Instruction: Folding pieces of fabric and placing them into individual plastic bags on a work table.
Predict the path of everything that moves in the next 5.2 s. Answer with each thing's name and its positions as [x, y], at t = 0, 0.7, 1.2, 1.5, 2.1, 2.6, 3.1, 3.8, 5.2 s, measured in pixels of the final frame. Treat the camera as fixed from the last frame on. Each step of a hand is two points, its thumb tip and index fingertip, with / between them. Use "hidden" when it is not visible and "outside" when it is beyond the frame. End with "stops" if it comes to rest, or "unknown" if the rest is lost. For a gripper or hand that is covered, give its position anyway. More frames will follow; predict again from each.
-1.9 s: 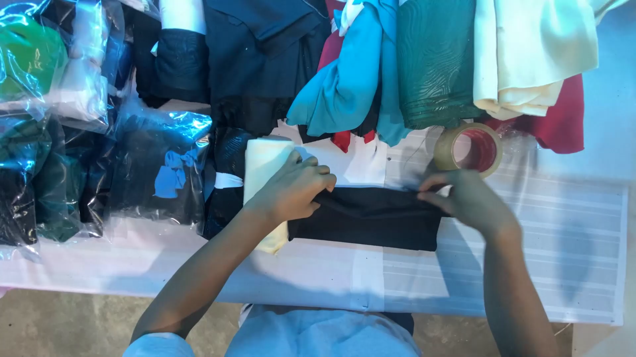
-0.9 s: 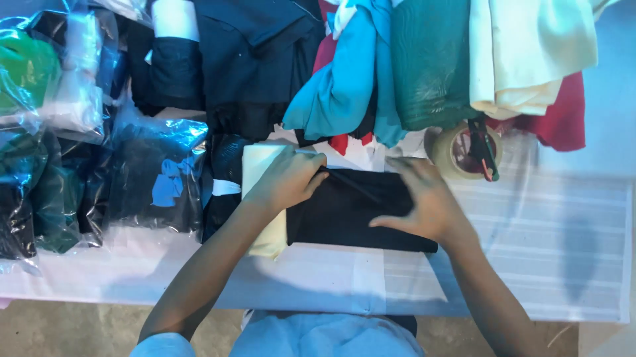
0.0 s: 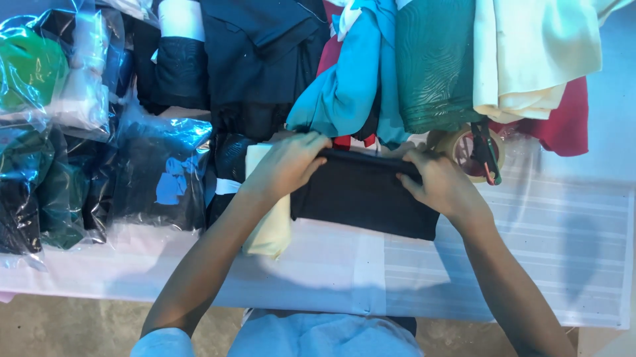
plain black cloth: [364, 193] [364, 185] [363, 196] [359, 196] [354, 214] [373, 214] [380, 141] [379, 138] [342, 222]
left hand: [323, 160]/[330, 146] [306, 171]/[329, 152] [332, 197]/[328, 179] [321, 185]/[326, 167] [346, 168]/[352, 136] [347, 169]/[335, 176] [367, 161]/[357, 110] [366, 180]/[336, 126] [363, 280]/[351, 216]
right hand: [404, 178]/[402, 162] [410, 184]/[411, 168] [390, 204]/[401, 195] [376, 195]/[377, 177] [363, 230]/[359, 224] [386, 225]/[386, 235] [371, 178]/[365, 165] [380, 186]/[376, 171] [341, 258]/[350, 213]

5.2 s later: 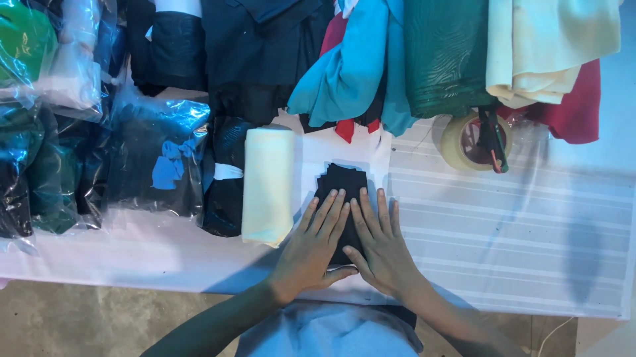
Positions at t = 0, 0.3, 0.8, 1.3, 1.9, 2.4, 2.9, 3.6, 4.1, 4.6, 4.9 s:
plain black cloth: [344, 210] [346, 213] [345, 238] [325, 209] [324, 182] [314, 185] [315, 184] [320, 185] stops
left hand: [365, 270]/[353, 205] [348, 270]/[355, 223] [340, 228]/[343, 193] [313, 183]/[303, 163] [258, 167]/[249, 144] [265, 184]/[260, 163] [307, 204]/[311, 193] [338, 273]/[338, 273] [337, 205]/[346, 170] [338, 200]/[347, 160] [338, 200]/[346, 161]
right hand: [343, 247]/[352, 202] [386, 223]/[369, 202] [353, 242]/[351, 235] [340, 207]/[324, 192] [323, 166]/[322, 168] [317, 174]/[333, 174] [321, 179]/[335, 173] [319, 215]/[315, 212] [621, 196]/[578, 210] [581, 129]/[614, 108] [558, 141]/[594, 110]

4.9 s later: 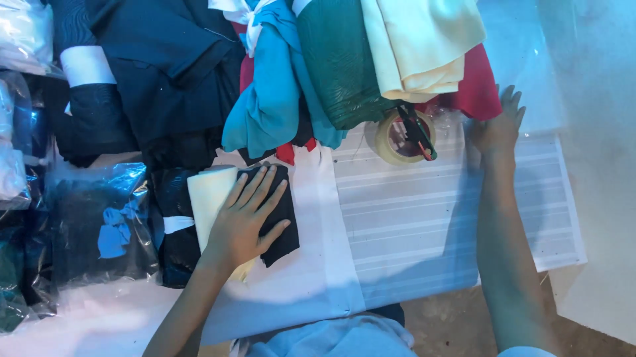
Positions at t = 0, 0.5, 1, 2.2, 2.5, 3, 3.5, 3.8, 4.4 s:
clear plastic bag: [512, 69] [514, 67] [582, 63] [226, 167] [270, 228] [260, 194] [211, 183] [232, 202] [245, 197]
left hand: [291, 222]/[289, 183] [289, 223]/[288, 183] [289, 222]/[287, 182] [182, 193]/[189, 184] [224, 209]/[228, 198] [231, 260]/[205, 190] [96, 160]/[86, 158] [309, 216]/[283, 215] [333, 207]/[329, 216]
right hand: [479, 118]/[498, 86] [541, 83]/[528, 87] [626, 56]/[607, 47] [318, 219]/[313, 193] [314, 213]/[318, 198] [316, 140]/[314, 133] [312, 150]/[307, 150] [319, 198]/[309, 202] [359, 226]/[343, 181]

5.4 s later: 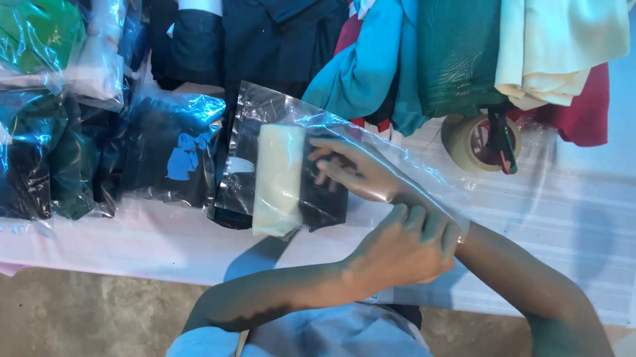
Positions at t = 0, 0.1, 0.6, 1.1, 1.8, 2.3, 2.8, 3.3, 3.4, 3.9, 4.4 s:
clear plastic bag: [338, 171] [343, 173] [311, 149] [265, 114] [233, 103] [216, 100] [189, 85] [196, 90] [204, 86] [229, 95] [231, 113]
black fabric bundle with white tie: [237, 167] [237, 167] [237, 167] [237, 167] [237, 167] [237, 167] [237, 167] [231, 166] [238, 160] [353, 130] [383, 169]
left hand: [436, 228]/[430, 241] [450, 231]/[445, 239] [363, 248]/[314, 190] [136, 66]/[149, 72] [345, 157]/[304, 137] [300, 155]/[284, 153] [181, 129]/[194, 142] [213, 132]/[213, 150] [220, 132]/[220, 147] [282, 150]/[277, 152] [306, 172]/[304, 177]
right hand: [322, 167]/[309, 144] [309, 153]/[290, 136] [246, 117]/[225, 86] [262, 100]/[241, 106] [261, 114]/[252, 86] [246, 111]/[236, 76] [301, 137]/[291, 127] [249, 136]/[243, 108] [251, 136]/[246, 103] [373, 81]/[361, 86] [377, 149]/[381, 133]

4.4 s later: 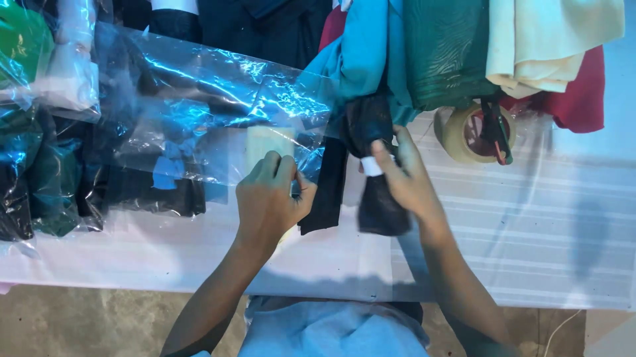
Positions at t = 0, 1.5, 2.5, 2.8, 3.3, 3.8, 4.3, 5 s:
clear plastic bag: [214, 114] [227, 125] [274, 217] [301, 220] [302, 207] [324, 210] [320, 209] [258, 189]
black fabric bundle with white tie: [376, 166] [310, 155] [309, 208] [320, 222] [346, 220] [357, 223] [371, 230] [424, 220]
left hand: [296, 172]/[294, 177] [328, 209]/[328, 209] [310, 213]/[289, 189] [301, 177]/[295, 180] [319, 152]/[309, 152] [349, 164]/[342, 165] [355, 182]/[349, 178] [302, 142]/[296, 138]
right hand: [369, 144]/[373, 127] [308, 158]/[329, 143] [322, 222]/[313, 199] [318, 210]/[309, 194] [349, 229]/[350, 215] [362, 240]/[356, 213] [355, 240]/[347, 220] [403, 227]/[387, 200]

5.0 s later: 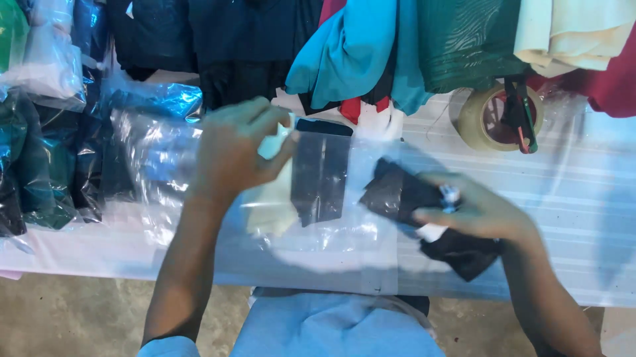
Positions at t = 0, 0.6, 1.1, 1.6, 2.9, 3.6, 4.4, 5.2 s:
clear plastic bag: [253, 183] [256, 225] [256, 225] [256, 225] [256, 225] [256, 225] [256, 225] [274, 236]
black fabric bundle with white tie: [432, 220] [409, 146] [392, 144] [396, 134] [379, 148] [381, 137] [381, 149] [394, 182]
left hand: [300, 132]/[293, 127] [413, 199]/[399, 116] [397, 178]/[397, 137] [337, 176]/[334, 130] [402, 169]/[401, 140] [389, 178]/[359, 105] [393, 127]/[357, 89] [313, 187]/[318, 176]
right hand: [410, 224]/[393, 193] [438, 107]/[425, 103] [422, 53]/[425, 60] [460, 75]/[455, 80] [425, 142]/[465, 82] [391, 168]/[411, 86] [373, 165]/[400, 108] [391, 164]/[388, 166]

